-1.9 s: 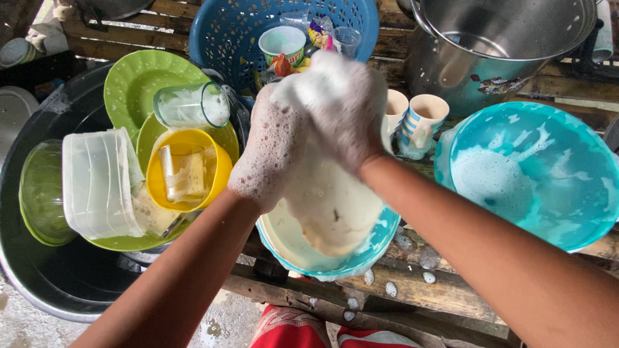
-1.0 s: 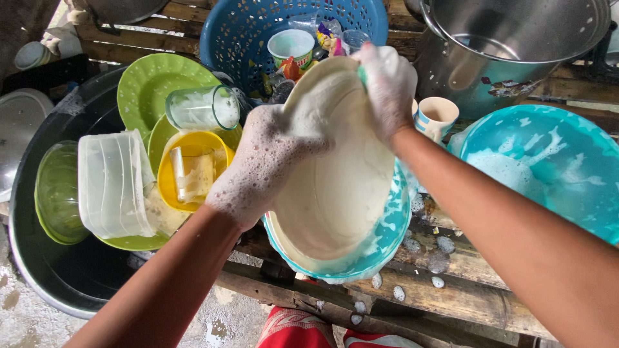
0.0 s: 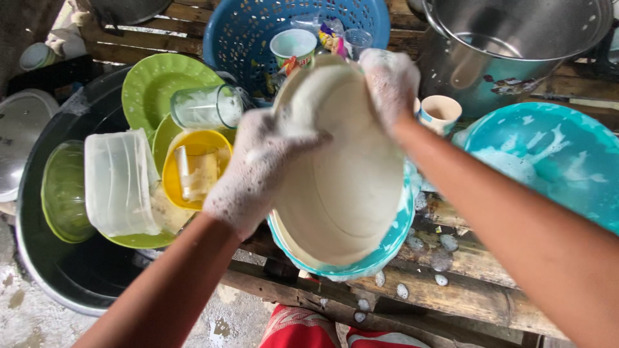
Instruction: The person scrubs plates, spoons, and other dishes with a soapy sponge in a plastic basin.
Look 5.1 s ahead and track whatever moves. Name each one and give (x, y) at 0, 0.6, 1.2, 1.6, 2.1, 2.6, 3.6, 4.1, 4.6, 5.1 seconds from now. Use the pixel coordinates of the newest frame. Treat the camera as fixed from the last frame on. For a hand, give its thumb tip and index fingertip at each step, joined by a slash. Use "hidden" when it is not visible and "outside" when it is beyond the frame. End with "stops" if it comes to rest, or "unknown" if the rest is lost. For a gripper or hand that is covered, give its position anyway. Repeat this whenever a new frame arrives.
cream plate: (337, 162) (326, 175) (344, 175) (337, 182) (315, 115) (290, 103) (298, 128) (294, 116) (306, 130) (353, 184)
green soapy sponge: (368, 70) (306, 104) (327, 91) (305, 100) (352, 146) (357, 170) (337, 227) (325, 263) (319, 178) (310, 100)
left hand: (322, 138)/(322, 128) (319, 143)/(323, 116) (338, 156)/(343, 131) (335, 148)/(342, 129) (260, 55)/(289, 85) (241, 22)/(262, 64) (267, 69)/(264, 124) (262, 63)/(272, 99) (262, 91)/(282, 111) (311, 106)/(328, 121)
right hand: (350, 54)/(347, 60) (318, 91)/(307, 90) (344, 62)/(336, 76) (321, 64)/(329, 78) (351, 129)/(358, 110) (349, 175)/(362, 172) (337, 237)/(341, 226) (332, 224)/(343, 222) (325, 156)/(306, 142) (324, 76)/(333, 80)

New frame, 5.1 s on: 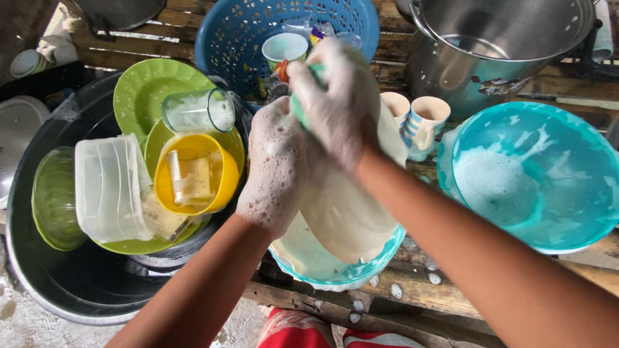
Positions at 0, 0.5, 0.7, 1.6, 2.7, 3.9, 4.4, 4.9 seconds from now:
cream plate: (348, 179) (335, 159) (310, 110) (326, 126) (326, 134) (309, 108) (353, 147) (354, 110)
green soapy sponge: (305, 97) (335, 75) (344, 156) (453, 112) (260, 147) (354, 250) (330, 61) hidden
left hand: (304, 102)/(322, 116) (294, 70)/(316, 84) (265, 44)/(285, 71) (234, 87)/(249, 94) (228, 74)/(257, 91) (264, 46)/(260, 94) (321, 78)/(334, 100) (309, 44)/(330, 63)
right hand: (318, 71)/(327, 75) (325, 67)/(315, 48) (340, 130)/(341, 105) (450, 64)/(444, 79) (237, 157)/(238, 122) (343, 232)/(344, 233) (321, 48)/(323, 49) outside/(349, 12)

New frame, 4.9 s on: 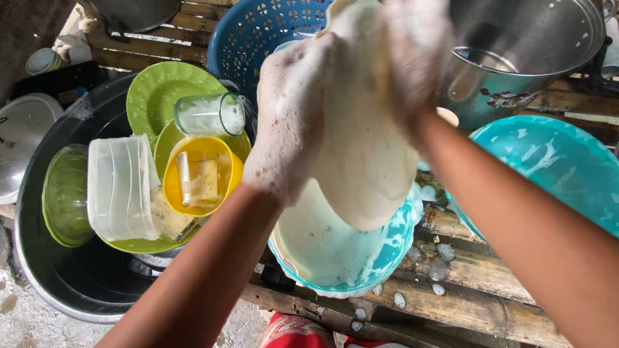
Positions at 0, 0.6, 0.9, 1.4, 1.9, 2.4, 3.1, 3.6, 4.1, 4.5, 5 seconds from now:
cream plate: (363, 116) (341, 142) (324, 85) (329, 127) (335, 143) (344, 170) (316, 92) (169, 188) (148, 267) stops
cream plate: (319, 234) (319, 234) (319, 234) (319, 234) (319, 234) (319, 234) (319, 234) (319, 234) (319, 234) (301, 208) (326, 210)
green soapy sponge: hidden hidden hidden (368, 130) (352, 147) (378, 112) (298, 111) (240, 110) (309, 146) hidden hidden
left hand: (323, 51)/(342, 70) (330, 60)/(343, 82) (286, 14)/(311, 33) (282, 52)/(305, 59) (259, 82)/(284, 70) (294, 92)/(316, 109) (236, 78)/(270, 106) (150, 253)/(190, 239) (235, 210)/(245, 208) (287, 177)/(285, 161) (298, 191)/(293, 188)
right hand: (374, 10)/(361, 22) (362, 23)/(358, 4) (343, 102)/(338, 75) (336, 71)/(337, 70) (340, 97)/(336, 72) (319, 93)/(312, 75) (335, 92)/(319, 87) (226, 77)/(217, 97) (312, 115)/(311, 126) (338, 231)/(335, 211) (344, 263)/(336, 245)

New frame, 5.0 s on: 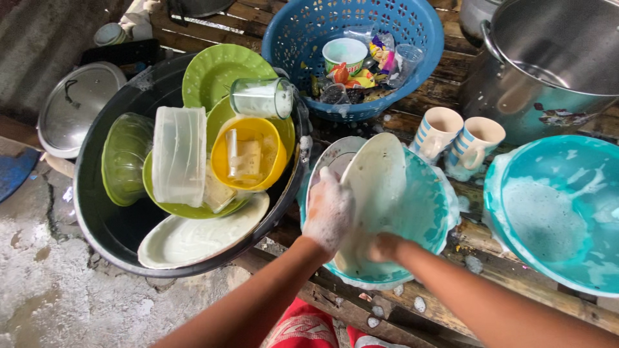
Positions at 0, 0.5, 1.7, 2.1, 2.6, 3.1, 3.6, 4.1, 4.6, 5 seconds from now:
cream plate: (369, 198) (398, 191) (376, 195) (364, 163) (385, 129) (378, 121) (381, 121) (378, 122) (433, 171) (423, 184)
green soapy sponge: hidden hidden (365, 117) (384, 109) (398, 133) (389, 186) (387, 186) (386, 227) (380, 153) (375, 89)
left hand: (337, 180)/(331, 176) (354, 135)/(354, 142) (320, 154)/(318, 152) (321, 121)/(324, 138) (334, 117)/(344, 111) (332, 105)/(340, 107) (333, 109)/(343, 103) (349, 103)/(350, 76) (359, 117)/(366, 125) (354, 101)/(352, 105)
right hand: (369, 258)/(362, 240) (355, 121)/(368, 99) (338, 71)/(339, 100) (389, 89)/(384, 104) (394, 165)/(396, 153) (396, 180)/(412, 175) (394, 211)/(390, 194) (381, 213)/(372, 204) (359, 113)/(369, 96) (372, 105)/(377, 90)

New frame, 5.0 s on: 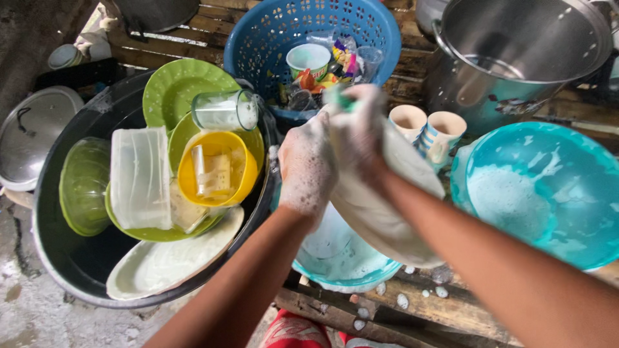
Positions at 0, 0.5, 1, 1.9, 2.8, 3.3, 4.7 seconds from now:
cream plate: (387, 189) (367, 186) (313, 92) (336, 112) (346, 152) (332, 159) (333, 174)
green soapy sponge: (339, 99) (333, 107) (376, 130) (354, 238) (303, 57) (365, 74) (338, 86)
left hand: (316, 112)/(317, 115) (309, 109)/(310, 107) (245, 59)/(277, 74) (310, 71)/(315, 95) (303, 66)/(320, 70) (321, 89)/(325, 92) (326, 141)/(330, 124)
right hand: (338, 114)/(341, 99) (324, 121)/(328, 123) (367, 128)/(372, 137) (364, 261)/(365, 243) (327, 41)/(328, 35) (368, 58)/(351, 63) (334, 70)/(327, 75)

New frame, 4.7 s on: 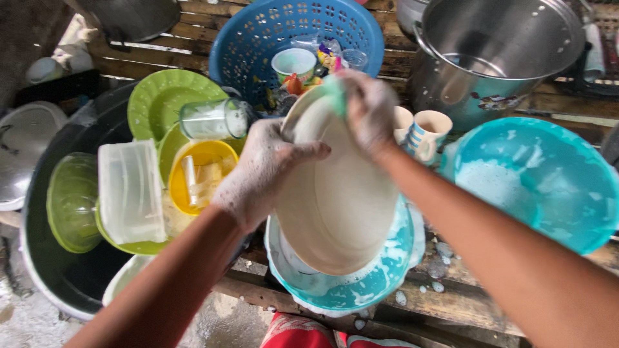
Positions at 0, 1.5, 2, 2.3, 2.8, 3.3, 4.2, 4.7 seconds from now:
cream plate: (337, 182) (343, 148) (337, 110) (297, 137) (331, 132) (319, 106) (365, 131) (359, 62)
green soapy sponge: (337, 95) hidden (417, 143) (378, 206) (340, 182) (328, 168) (306, 126) hidden
left hand: (329, 150)/(331, 132) (285, 72)/(314, 93) (237, 116)/(267, 120) (253, 119)/(269, 108) (287, 93)/(286, 99) (268, 52)/(276, 69) (277, 87)/(295, 92) (259, 79)/(280, 96)
right hand: (332, 79)/(325, 84) (369, 76)/(376, 66) (436, 113)/(414, 106) (356, 235)/(365, 227) (353, 194)/(336, 173) (284, 142)/(296, 86) (294, 153)/(299, 93) outside/(445, 15)

